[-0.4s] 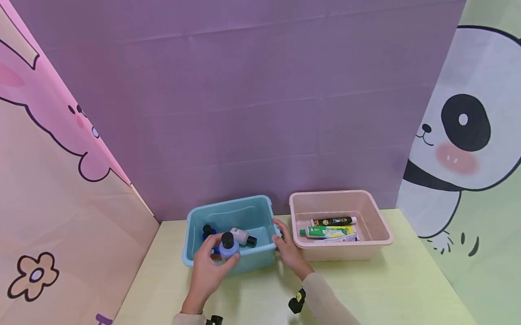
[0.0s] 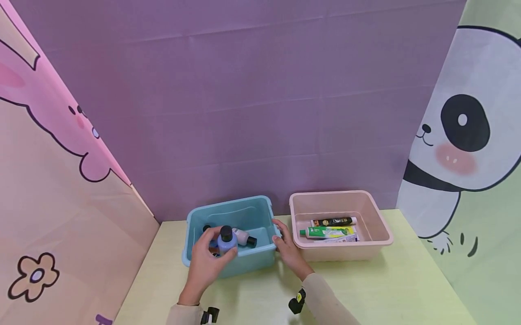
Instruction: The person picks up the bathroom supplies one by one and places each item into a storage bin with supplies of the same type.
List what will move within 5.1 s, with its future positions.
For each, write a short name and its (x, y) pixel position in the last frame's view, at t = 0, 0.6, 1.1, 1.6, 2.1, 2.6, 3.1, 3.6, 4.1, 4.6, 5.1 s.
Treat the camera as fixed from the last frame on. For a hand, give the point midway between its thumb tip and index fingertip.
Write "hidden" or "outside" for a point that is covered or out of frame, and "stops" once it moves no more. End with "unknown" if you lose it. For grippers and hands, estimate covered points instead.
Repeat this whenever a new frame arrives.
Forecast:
lavender bottle with black cap: (227, 239) (227, 234) (229, 229) (228, 225) (230, 225) (231, 224) (230, 223) (232, 220) (231, 218) (232, 221) (235, 223)
left hand: (227, 237) (226, 232) (229, 228) (228, 224) stops

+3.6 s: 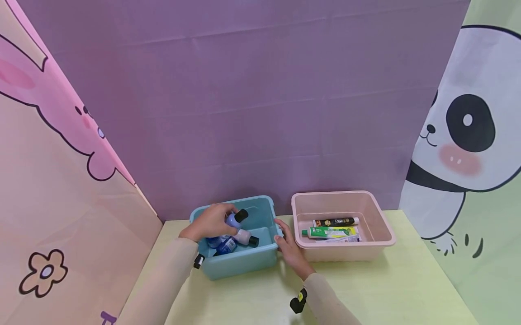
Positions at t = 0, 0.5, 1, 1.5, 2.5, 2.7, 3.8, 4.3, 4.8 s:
lavender bottle with black cap: (234, 219) (234, 217) (235, 220) (237, 222) (238, 224) (238, 224) (239, 250) stops
left hand: (233, 222) (232, 220) (232, 222) (234, 223) (236, 225) (236, 225) (230, 221) (227, 224) (230, 237)

